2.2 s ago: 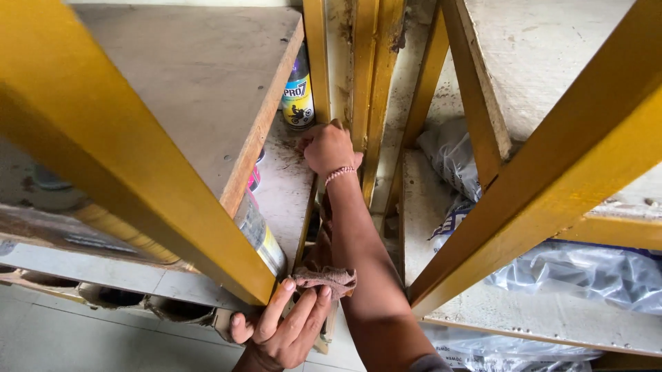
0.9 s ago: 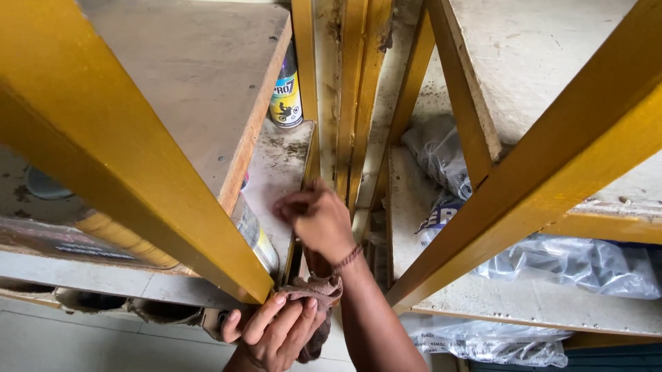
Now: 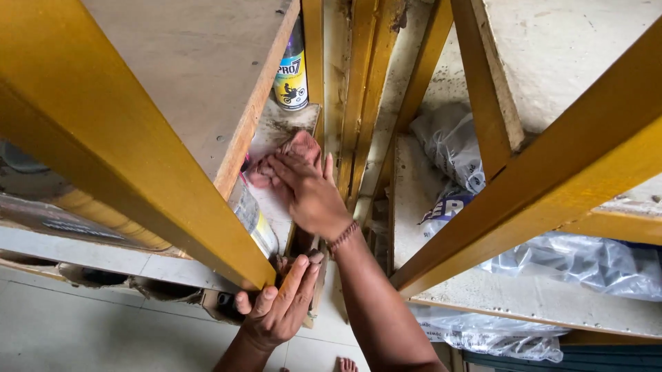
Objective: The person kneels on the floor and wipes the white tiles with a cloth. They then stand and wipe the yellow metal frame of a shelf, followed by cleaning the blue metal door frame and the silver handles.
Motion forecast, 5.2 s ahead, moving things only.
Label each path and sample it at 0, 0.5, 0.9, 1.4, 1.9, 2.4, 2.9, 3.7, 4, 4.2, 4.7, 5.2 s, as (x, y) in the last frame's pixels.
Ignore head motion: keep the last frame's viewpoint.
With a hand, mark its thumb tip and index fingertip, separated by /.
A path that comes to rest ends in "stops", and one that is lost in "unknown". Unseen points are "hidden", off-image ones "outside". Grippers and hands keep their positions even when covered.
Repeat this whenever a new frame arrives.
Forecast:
pink cleaning cloth: (298, 207) (304, 216) (299, 231) (303, 230) (301, 239) (302, 239) (301, 252) (304, 257) (295, 277) (284, 358) (299, 320) (271, 343)
left hand: (313, 283)/(316, 266) (317, 286)/(314, 270) (310, 292)/(310, 280) (312, 302)/(308, 285) (309, 299)/(307, 293) (307, 300)/(308, 293) (309, 305)/(307, 296) (309, 306)/(305, 294) (277, 349)/(258, 333) (185, 305)/(158, 304) (226, 299)/(235, 281) (181, 303)/(170, 288)
right hand: (271, 182)/(269, 160) (264, 150)/(264, 138) (262, 170)/(263, 152) (261, 163)/(264, 147) (266, 181)/(267, 166) (277, 172)/(273, 157) (274, 191)/(268, 181) (277, 201)/(271, 183) (306, 255)/(305, 275) (347, 264)/(328, 256) (361, 268)/(350, 255) (331, 301)/(327, 270)

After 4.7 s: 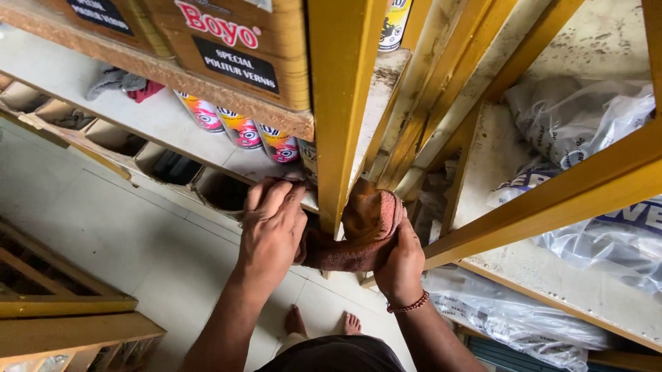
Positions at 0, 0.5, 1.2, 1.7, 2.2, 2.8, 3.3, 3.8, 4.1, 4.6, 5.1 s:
pink cleaning cloth: (346, 248) (324, 255) (311, 268) (244, 201) (292, 203) (198, 192) (291, 201) (465, 251) (649, 349) outside outside
left hand: (293, 205)/(305, 191) (254, 197)/(250, 180) (279, 233)/(285, 222) (175, 211)/(169, 204) (183, 215)/(172, 203) (120, 194)/(104, 185) (202, 174)/(202, 149) unknown
right hand: (412, 221)/(402, 208) (385, 237)/(386, 209) (340, 281)/(355, 244) (261, 218)/(265, 211) (347, 152)/(356, 155) (231, 130)/(286, 94) (330, 225)/(398, 204) (647, 150)/outside outside unknown

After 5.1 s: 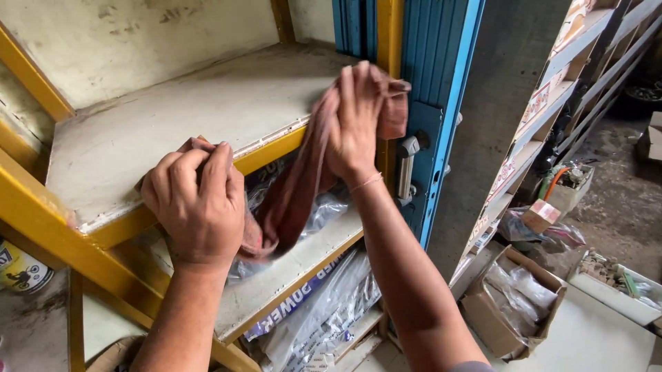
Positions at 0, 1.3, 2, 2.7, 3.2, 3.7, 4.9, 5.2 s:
pink cleaning cloth: (290, 202) (401, 119) (384, 47) (388, 50) (391, 59) (335, 13) (17, 120) (99, 138)
left hand: (207, 150)/(230, 151) (295, 106)/(304, 100) (324, 47)/(335, 32) (346, 38)/(348, 17) (337, 32)/(331, 14) (303, 40)/(294, 27) outside unknown
right hand: (326, 113)/(342, 76) outside outside outside outside outside outside outside

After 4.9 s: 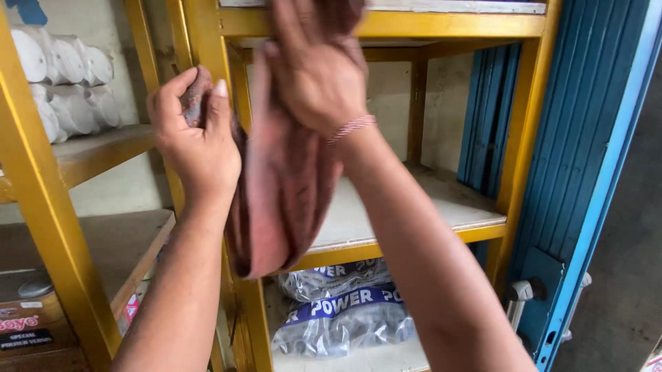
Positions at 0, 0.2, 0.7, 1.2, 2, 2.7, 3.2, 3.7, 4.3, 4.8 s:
pink cleaning cloth: (284, 186) (317, 206) (254, 243) (240, 195) (238, 282) (242, 346) outside outside outside outside
left hand: (211, 84)/(190, 74) (203, 105)/(189, 72) (210, 209)/(214, 191) (194, 57)/(188, 31) (208, 149)/(201, 120) (230, 219)/(222, 189) outside/(259, 368) outside outside outside
right hand: (273, 46)/outside (330, 10)/outside (170, 178)/(154, 129) (171, 43)/(170, 24) (224, 177)/(224, 142) (238, 230)/(255, 187) outside outside/(386, 371) outside outside

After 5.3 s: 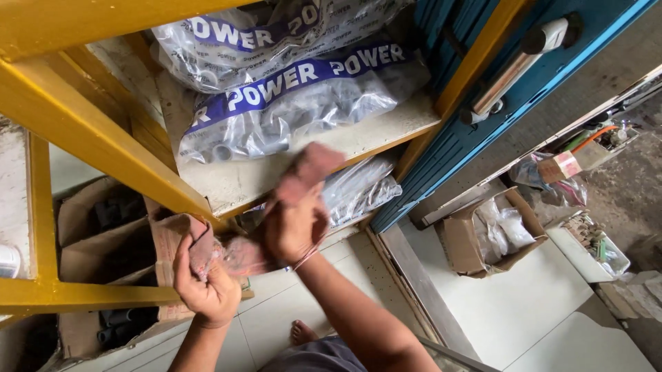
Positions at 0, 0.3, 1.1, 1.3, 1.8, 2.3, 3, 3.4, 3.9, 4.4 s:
pink cleaning cloth: (264, 232) (234, 247) (283, 223) (257, 228) (284, 229) (248, 233) (342, 171) (361, 187) (379, 177) (371, 172)
left hand: (210, 256)/(185, 243) (143, 289)/(115, 288) (193, 265)/(168, 258) (210, 264)/(185, 254) (205, 260)/(183, 250) (225, 248)/(203, 238) (306, 174)/(306, 156) (341, 171)/(343, 149) stops
right hand: (279, 206)/(286, 182) (293, 202)/(285, 173) (361, 164)/(358, 143) (265, 224)/(259, 191) (340, 184)/(349, 167) (258, 209)/(246, 176) (388, 138)/(387, 117) (379, 139)/(383, 111) (427, 151)/(440, 122) (425, 129)/(446, 111)

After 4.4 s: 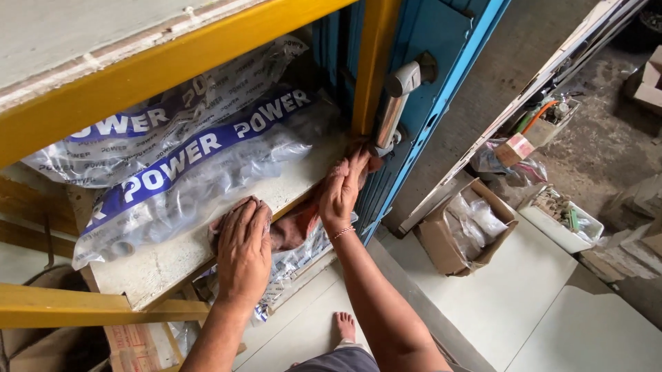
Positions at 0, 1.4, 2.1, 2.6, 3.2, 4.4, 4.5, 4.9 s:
pink cleaning cloth: (297, 222) (319, 237) (389, 175) (391, 145) (457, 134) (451, 89) (455, 79) (468, 114)
left hand: (266, 228)/(266, 206) (274, 223)/(276, 205) (389, 114)/(384, 109) (383, 108)/(379, 106) (411, 59)/(422, 50) (407, 101)/(396, 87) (400, 122)/(384, 112) (418, 110)/(408, 110)
right hand: (343, 167)/(358, 147) (360, 206)/(347, 196) (400, 116)/(408, 106) (404, 114)/(409, 99) (480, 26)/outside (423, 145)/(424, 87) (435, 120)/(433, 46) (491, 105)/(468, 101)

